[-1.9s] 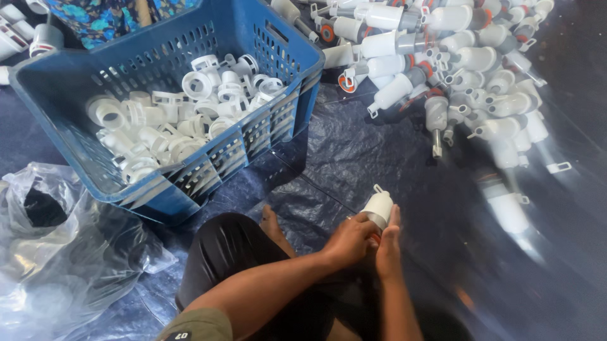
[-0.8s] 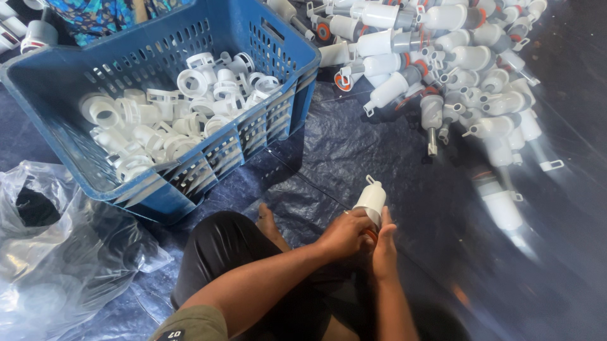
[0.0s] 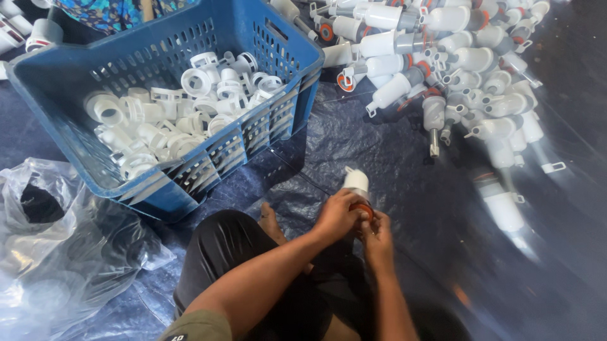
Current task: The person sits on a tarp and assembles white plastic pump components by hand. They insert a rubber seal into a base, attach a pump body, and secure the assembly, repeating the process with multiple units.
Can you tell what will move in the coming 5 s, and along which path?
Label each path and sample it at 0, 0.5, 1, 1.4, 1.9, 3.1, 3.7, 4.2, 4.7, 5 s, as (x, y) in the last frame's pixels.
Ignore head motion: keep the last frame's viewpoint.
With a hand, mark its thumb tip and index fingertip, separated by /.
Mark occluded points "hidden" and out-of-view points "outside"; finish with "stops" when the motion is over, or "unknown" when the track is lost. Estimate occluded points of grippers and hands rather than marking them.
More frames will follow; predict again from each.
white pump body with grey tube and orange seal: (357, 189) (358, 196) (359, 187) (359, 188) (376, 189) (360, 186) (361, 187) (359, 187) (365, 182) (359, 186)
white slotted plastic base: hidden hidden hidden hidden (291, 174) (355, 221) (365, 220) (354, 222) (365, 209) (363, 220)
left hand: (365, 211)/(365, 202) (312, 164)/(309, 162) (149, 144)/(137, 132) (133, 146)/(113, 118) (286, 180)/(266, 137) (357, 204)/(354, 196) (357, 213)/(356, 203) (349, 208)/(351, 201) (354, 200)/(357, 196) (360, 209)/(359, 199)
right hand: (366, 217)/(369, 209) (361, 214)/(366, 208) (360, 219)/(365, 207) (356, 217)/(357, 206) (373, 213)/(376, 200) (368, 215)/(365, 203) (377, 213)/(371, 206) (367, 218)/(366, 209) (372, 213)/(375, 203) (373, 215)/(372, 204)

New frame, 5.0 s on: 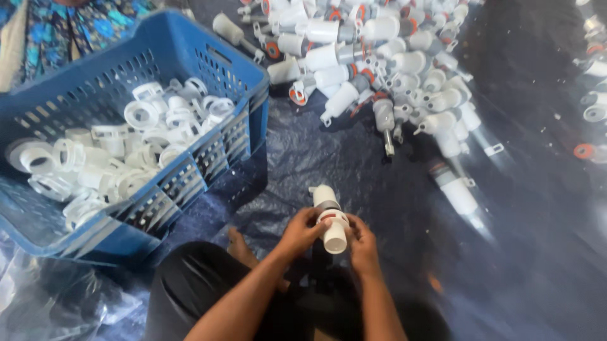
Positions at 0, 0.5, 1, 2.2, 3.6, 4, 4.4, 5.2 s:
white pump body with grey tube and orange seal: (325, 200) (323, 200) (319, 205) (319, 207) (316, 207) (317, 205) (320, 206) (311, 191)
white slotted plastic base: (334, 233) (331, 235) (327, 249) (327, 254) (324, 253) (326, 246) (329, 244) (334, 235)
left hand: (329, 223)/(327, 213) (325, 227)/(322, 215) (334, 239)/(327, 226) (333, 243)/(325, 232) (326, 242)/(323, 232) (326, 236)/(319, 227) (323, 233)/(316, 228) (331, 237)/(326, 224)
right hand: (342, 227)/(340, 216) (340, 227)/(340, 218) (330, 234)/(332, 226) (330, 240)/(331, 233) (326, 239)/(329, 224) (335, 235)/(337, 223) (338, 235)/(339, 222) (323, 253)/(322, 239)

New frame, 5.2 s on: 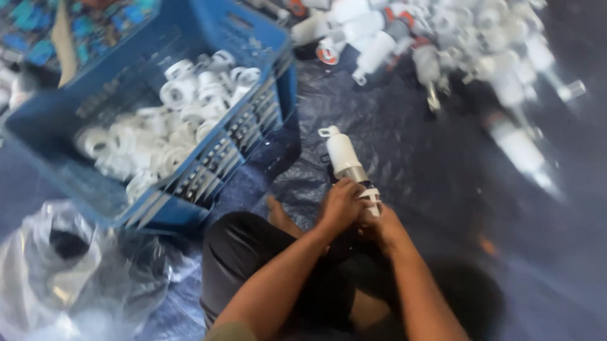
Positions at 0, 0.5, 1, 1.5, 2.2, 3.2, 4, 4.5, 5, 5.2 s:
white pump body with grey tube and orange seal: (344, 156) (331, 143) (351, 168) (351, 172) (364, 171) (345, 173) (346, 169) (362, 170) (351, 170) (354, 175)
white slotted plastic base: (371, 200) (359, 203) (363, 207) (366, 209) (367, 217) (364, 208) (365, 209) (364, 216) (365, 206) (360, 216)
left hand: (368, 202)/(362, 189) (344, 156)/(345, 147) (371, 194)/(367, 183) (371, 199)/(369, 185) (378, 201)/(388, 195) (370, 193)/(356, 180) (367, 192)/(368, 184) (377, 201)/(387, 192) (376, 196)/(369, 184) (376, 199)/(376, 190)
right hand: (360, 218)/(360, 204) (348, 222)/(363, 197) (347, 213)/(366, 203) (354, 209)/(372, 206) (355, 227)/(355, 218) (353, 209)/(365, 209) (352, 207)/(368, 207) (351, 228)/(350, 218) (348, 207)/(363, 201) (347, 219)/(353, 211)

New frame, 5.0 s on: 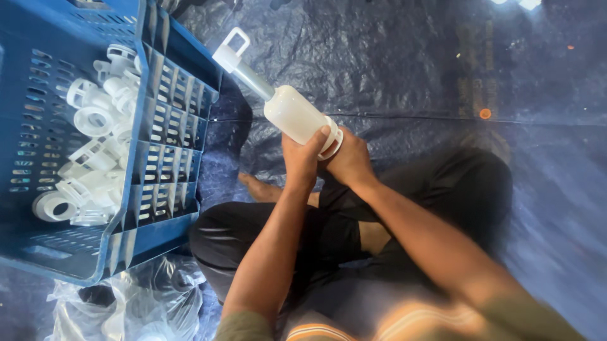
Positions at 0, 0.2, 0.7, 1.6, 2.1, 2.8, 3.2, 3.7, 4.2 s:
white pump body with grey tube and orange seal: (293, 114) (299, 116) (300, 114) (298, 128) (291, 120) (312, 117) (306, 115) (313, 113) (313, 119)
white slotted plastic base: (331, 140) (331, 153) (331, 148) (322, 173) (318, 157) (328, 160) (330, 148) (342, 145) (333, 161)
left hand: (325, 130)/(318, 118) (325, 135)/(328, 121) (315, 123)/(299, 97) (302, 148)/(317, 112) (300, 125)/(303, 100) (314, 124)/(318, 95) (313, 115)/(301, 93) (321, 120)/(307, 103) (300, 123)/(324, 104)
right hand: (313, 151)/(327, 135) (318, 163)/(321, 151) (322, 164)/(326, 149) (314, 190)/(307, 166) (312, 173)/(311, 151) (326, 178)/(318, 170) (318, 167)/(315, 158) (323, 155)/(331, 141) (331, 178)/(317, 165)

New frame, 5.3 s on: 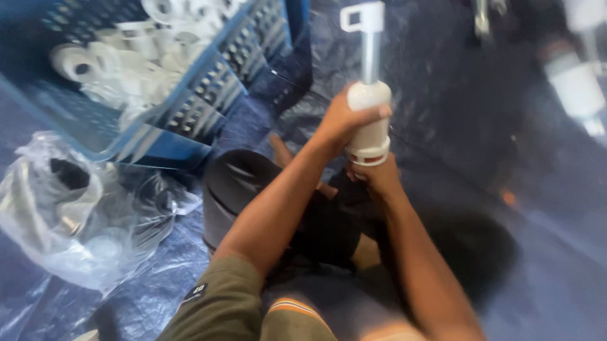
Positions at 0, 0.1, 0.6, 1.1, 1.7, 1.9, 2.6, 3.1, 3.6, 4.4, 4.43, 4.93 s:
white pump body with grey tube and orange seal: (369, 112) (368, 117) (381, 115) (416, 102) (429, 99) (391, 112) (346, 84) (336, 82) (349, 84) (418, 141) (416, 141) (392, 121)
white slotted plastic base: (369, 155) (370, 159) (371, 157) (394, 145) (405, 144) (403, 151) (385, 133) (378, 126) (380, 133) (390, 167) (388, 162) (382, 157)
left hand: (384, 114)/(378, 93) (387, 113)/(374, 91) (393, 130)/(395, 90) (384, 129)/(393, 128) (400, 150)/(385, 134) (390, 157)/(403, 118) (351, 116)/(392, 104) (350, 105)/(387, 97) (358, 112)/(385, 106) (380, 189)/(376, 138) (377, 191)/(376, 138) (376, 189)/(382, 153)
right hand: (353, 167)/(356, 157) (349, 164)/(354, 157) (353, 171)/(356, 155) (375, 161)/(370, 144) (388, 154)/(387, 135) (375, 147)/(423, 109) (363, 157)/(423, 117) (458, 140)/(423, 139) (447, 133)/(431, 136) (446, 125)/(417, 120) (444, 124)/(417, 119) (410, 128)/(383, 128)

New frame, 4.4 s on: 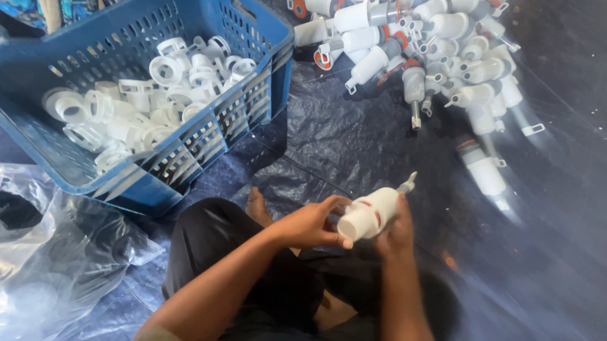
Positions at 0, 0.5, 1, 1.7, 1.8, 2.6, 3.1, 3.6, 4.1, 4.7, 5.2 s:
white pump body with grey tube and orange seal: (380, 206) (361, 188) (366, 194) (359, 196) (370, 193) (353, 202) (365, 202) (382, 196) (380, 194) (377, 193) (370, 181)
white slotted plastic base: (358, 222) (352, 218) (351, 222) (350, 226) (361, 223) (345, 233) (351, 230) (363, 218) (369, 215) (374, 215) (370, 198)
black rubber ring: hidden hidden hidden hidden hidden hidden outside (370, 223) (372, 220) (379, 220) (372, 196)
left hand: (352, 245)/(349, 200) (349, 245)/(354, 213) (9, 225)/(10, 220) (49, 231)/(33, 220) (54, 216)/(48, 214) (52, 209)/(55, 211) (46, 197)/(46, 188) (362, 214)/(365, 212) (367, 210)/(371, 204) (369, 208)/(378, 205) (358, 192)/(361, 185)
right hand: (401, 194)/(379, 189) (374, 196)/(351, 194) (365, 198)/(358, 198) (341, 208)/(336, 206) (336, 209)/(332, 208) (346, 207)/(344, 206) (363, 204)/(355, 203) (391, 198)/(371, 196) (392, 199)/(374, 195) (399, 196)/(371, 191) (364, 212)/(369, 189)

